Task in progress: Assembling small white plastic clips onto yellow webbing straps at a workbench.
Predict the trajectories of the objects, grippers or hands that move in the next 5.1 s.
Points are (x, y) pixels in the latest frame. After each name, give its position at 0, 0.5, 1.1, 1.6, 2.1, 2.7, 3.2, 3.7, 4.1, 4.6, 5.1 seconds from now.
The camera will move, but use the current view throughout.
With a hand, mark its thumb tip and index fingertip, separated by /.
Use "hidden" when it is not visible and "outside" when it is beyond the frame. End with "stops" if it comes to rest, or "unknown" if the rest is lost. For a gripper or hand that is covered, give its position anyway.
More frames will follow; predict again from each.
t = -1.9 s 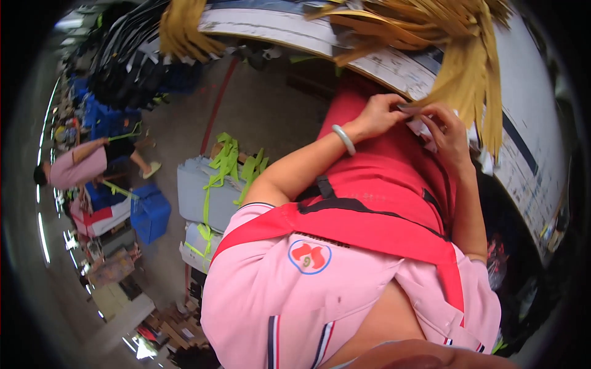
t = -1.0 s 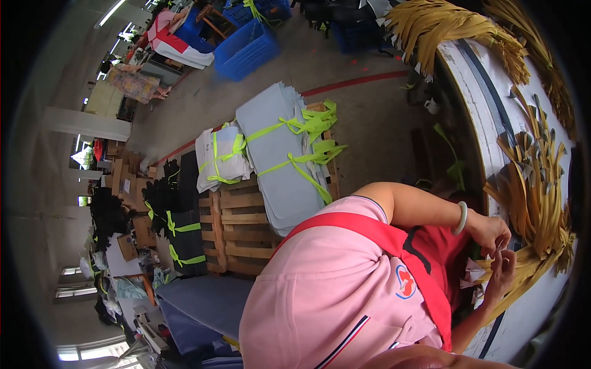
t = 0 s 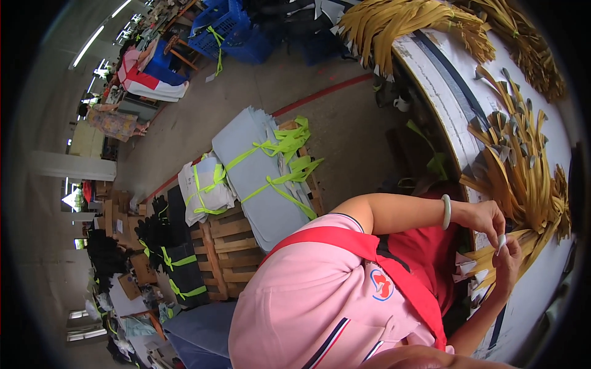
yellow strap with grey end tab: (521, 234) (519, 235) (519, 227) (519, 214) (507, 198) (507, 198) hidden hidden hidden hidden hidden
yellow strap with grey end tab: hidden hidden hidden hidden (497, 263) (501, 245) (511, 246) (513, 247) (512, 242) (504, 236) (497, 181)
left hand: (496, 248)/(499, 242) (499, 252)/(499, 244) (489, 226)/(490, 226) (496, 183)/(491, 182) (466, 245)/(471, 246) (469, 263)/(473, 263) (489, 254)/(491, 253) (493, 252)/(496, 250) (493, 254)/(498, 251) (493, 244)/(492, 240) (463, 226)/(467, 226)
right hand: (504, 245)/(503, 244) (507, 246)/(506, 251) (500, 232)/(499, 227) (514, 272)/(504, 272) (461, 276)/(459, 278) (475, 274)/(474, 271) (491, 265)/(495, 259) (492, 264)/(492, 262) (505, 256)/(507, 252) (505, 256)/(498, 258) (452, 277)/(454, 273)

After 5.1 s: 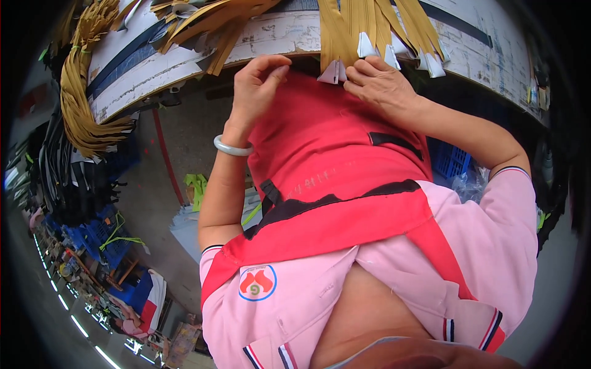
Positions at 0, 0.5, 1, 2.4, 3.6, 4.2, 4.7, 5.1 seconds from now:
yellow strap with grey end tab: (346, 28) (329, 13) (325, 2) outside hidden hidden hidden hidden
yellow strap with grey end tab: hidden hidden hidden hidden (346, 21) outside outside outside
left hand: (283, 67)/(285, 60) (319, 77)/(320, 66) (336, 64)/(328, 56) (309, 51)/(305, 48) (292, 76)/(291, 70) (309, 65)/(297, 45) (323, 52)/(316, 37) (325, 45)/(322, 35)
right hand: (359, 88)/(354, 83) (334, 59)/(333, 59) (337, 45)/(338, 46) (325, 24)/(327, 28) (357, 36)/(361, 37) (319, 56)/(315, 49) (330, 33)/(329, 31) (329, 31)/(335, 32)

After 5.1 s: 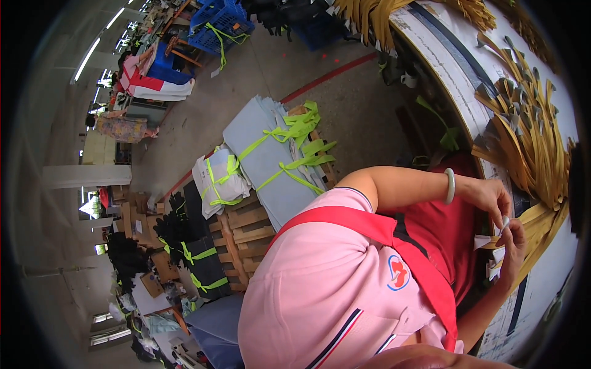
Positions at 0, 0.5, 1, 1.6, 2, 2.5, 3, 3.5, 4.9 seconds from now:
left hand: (499, 228)/(503, 223) (508, 223)/(506, 212) (504, 210)/(508, 206) (500, 223)/(502, 216) (503, 224)/(504, 218) (499, 227)/(500, 222) (497, 228)/(498, 223) (490, 235)/(491, 230) (486, 244)/(482, 245)
right hand: (506, 227)/(505, 230) (515, 221)/(514, 223) (511, 215)/(513, 215) (514, 224)/(511, 220) (516, 222)/(512, 225) (515, 227)/(508, 233) (513, 226)/(507, 230) (504, 234)/(497, 240) (498, 252)/(497, 251)

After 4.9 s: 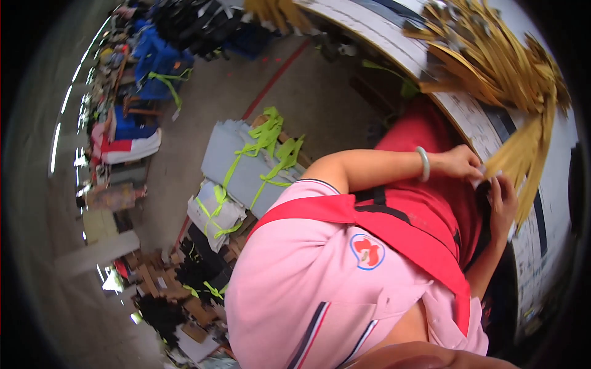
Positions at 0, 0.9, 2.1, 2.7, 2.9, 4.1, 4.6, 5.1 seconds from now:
yellow strap with grey end tab: (511, 148) (502, 141) (501, 146) (505, 140) (501, 137) (512, 131) (507, 131) (512, 85)
left hand: (479, 177)/(476, 180) (487, 151)/(487, 156) (478, 157)/(482, 149) (484, 167)/(484, 162) (488, 165)/(487, 162) (493, 135)/(489, 130) (489, 150)/(487, 142) (490, 71)/(485, 75)
right hand: (495, 182)/(494, 181) (482, 169)/(486, 164) (481, 168)/(481, 168) (490, 163)/(489, 165) (492, 163)/(491, 163) (499, 134)/(501, 135) (506, 144)/(502, 145) (520, 157)/(515, 164)

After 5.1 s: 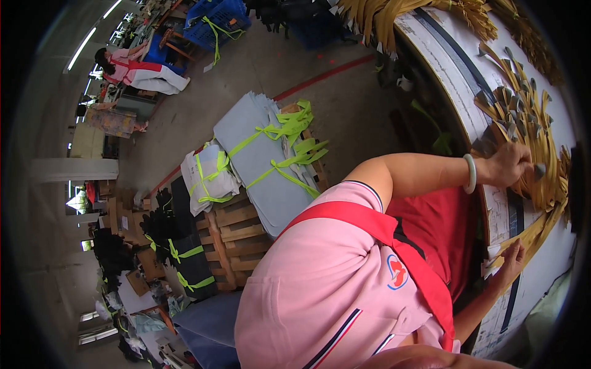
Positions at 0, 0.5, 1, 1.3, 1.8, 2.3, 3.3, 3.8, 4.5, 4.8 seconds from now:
yellow strap with grey end tab: hidden hidden (527, 238) (517, 250) (528, 234) (528, 230) (537, 229) (538, 232) (530, 231) (526, 232)
left hand: (529, 166)/(524, 167) (472, 200)/(476, 200) (456, 220)/(460, 221) (455, 215)/(458, 218) (479, 236)/(482, 238) (500, 254)/(502, 252) (517, 247)/(517, 244) (509, 225)/(514, 224) (508, 226)/(509, 226) (503, 234)/(503, 232)
right hand: (519, 242)/(512, 246) (498, 227)/(494, 235) (504, 253)/(505, 252) (493, 266)/(494, 267) (505, 252)/(507, 252) (508, 255)/(509, 254) (519, 245)/(517, 246) (515, 235)/(514, 233) (519, 238)/(516, 236) (518, 236)/(511, 240)

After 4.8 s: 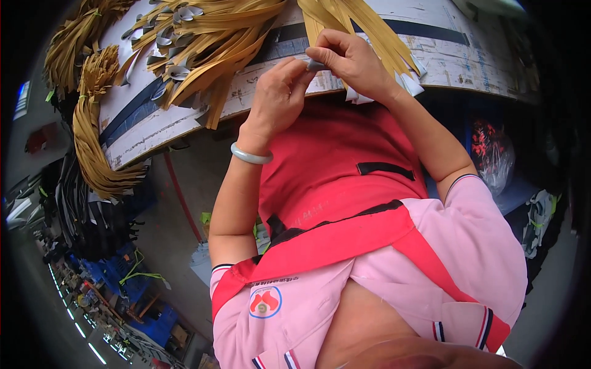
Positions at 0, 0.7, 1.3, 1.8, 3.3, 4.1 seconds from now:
yellow strap with grey end tab: (313, 26) (307, 39) (278, 17) hidden hidden hidden
left hand: (309, 74)/(306, 74) (312, 86)/(307, 87) (251, 87)/(255, 82) (289, 74)/(280, 59) (310, 55)/(306, 51) (303, 49)/(297, 41)
right hand: (309, 53)/(319, 59) (318, 62)/(325, 67) (355, 53)/(355, 45) (310, 50)/(302, 60) (306, 46)/(307, 42) (306, 34)/(315, 32)

